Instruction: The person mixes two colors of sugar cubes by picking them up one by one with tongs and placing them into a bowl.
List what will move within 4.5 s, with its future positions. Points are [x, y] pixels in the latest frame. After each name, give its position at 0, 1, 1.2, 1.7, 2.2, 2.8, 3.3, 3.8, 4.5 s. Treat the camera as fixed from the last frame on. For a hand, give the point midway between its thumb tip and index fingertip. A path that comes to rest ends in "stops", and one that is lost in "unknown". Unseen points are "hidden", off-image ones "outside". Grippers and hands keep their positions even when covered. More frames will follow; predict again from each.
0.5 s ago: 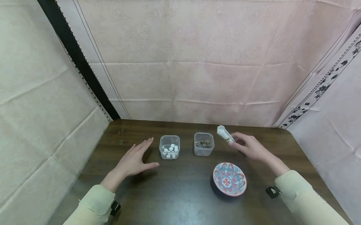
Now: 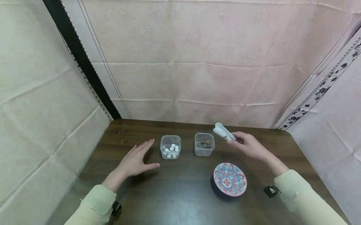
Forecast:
white-tipped metal tongs: [226, 133] [228, 138] [227, 138] [212, 136] [199, 136] [187, 137] [180, 139] [175, 141] [171, 143]
right hand: [227, 140] [224, 139] [222, 140] [212, 142] [204, 141] [192, 139] [186, 140] [181, 141] [176, 142]

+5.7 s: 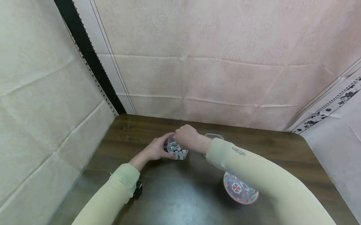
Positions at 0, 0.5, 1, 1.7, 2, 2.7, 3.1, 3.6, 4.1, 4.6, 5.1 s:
white-tipped metal tongs: [175, 144] [176, 143] [189, 136] [221, 145] [240, 157] [247, 176] [246, 178] [233, 159] [204, 144] [185, 141] [179, 144]
white sugar cube: hidden [177, 147] [181, 139] [209, 146] [226, 159] [235, 178] [237, 188] stops
right hand: [179, 141] [181, 139] [197, 137] [229, 148] [249, 161] [256, 182] [256, 183] [240, 163] [211, 146] [191, 142] [185, 144]

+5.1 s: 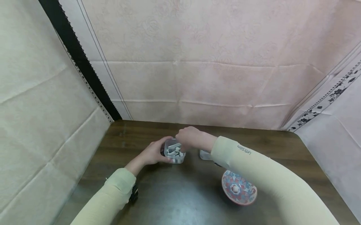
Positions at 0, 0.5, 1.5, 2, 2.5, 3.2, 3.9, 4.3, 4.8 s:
white-tipped metal tongs: [176, 148] [174, 149] [173, 148] [173, 147] [172, 148] [174, 148] [189, 145] [203, 147] [224, 152]
white sugar cube: hidden hidden hidden hidden hidden [172, 151] [179, 149] [192, 150] [211, 154]
right hand: [182, 147] [177, 148] [174, 145] [176, 146] [173, 147] [176, 146] [196, 146] [210, 150] [232, 155]

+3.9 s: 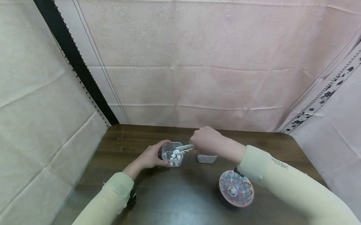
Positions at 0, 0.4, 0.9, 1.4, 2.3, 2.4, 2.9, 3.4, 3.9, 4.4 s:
white-tipped metal tongs: [187, 148] [200, 150] [221, 154] [240, 167] [239, 177] [239, 178] [234, 169] [211, 154] [189, 147] [178, 148]
white sugar cube: [177, 152] [190, 153] [208, 156] [226, 169] [229, 180] [229, 181] [231, 187] stops
right hand: [193, 149] [207, 152] [229, 157] [248, 171] [247, 181] [247, 181] [241, 173] [219, 156] [195, 149] [183, 148]

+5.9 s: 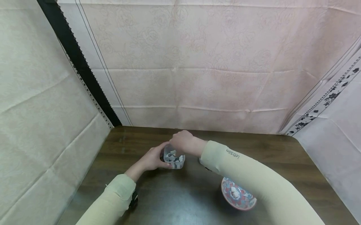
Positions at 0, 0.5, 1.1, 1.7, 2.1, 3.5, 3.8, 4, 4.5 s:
white-tipped metal tongs: [173, 153] [173, 152] [171, 153] [175, 151] [181, 147] [233, 162] [245, 171] [248, 175] [247, 180]
white sugar cube: hidden hidden hidden [172, 154] [175, 151] [221, 164] [231, 171] [234, 177] [236, 181]
right hand: [175, 151] [175, 150] [173, 151] [176, 149] [186, 148] [240, 167] [249, 176] [253, 181] [253, 186]

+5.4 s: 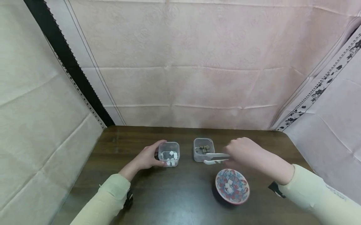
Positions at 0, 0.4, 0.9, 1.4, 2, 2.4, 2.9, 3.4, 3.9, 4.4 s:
white-tipped metal tongs: [219, 158] [199, 152] [181, 146] [175, 148] [170, 150] [168, 150] [167, 151] [169, 149] [178, 145] [193, 142]
white sugar cube: hidden hidden hidden hidden hidden hidden hidden [166, 153] [171, 150] [183, 147]
right hand: [225, 161] [205, 154] [187, 148] [179, 148] [173, 147] [171, 147] [170, 148] [170, 147] [183, 146] [199, 144]

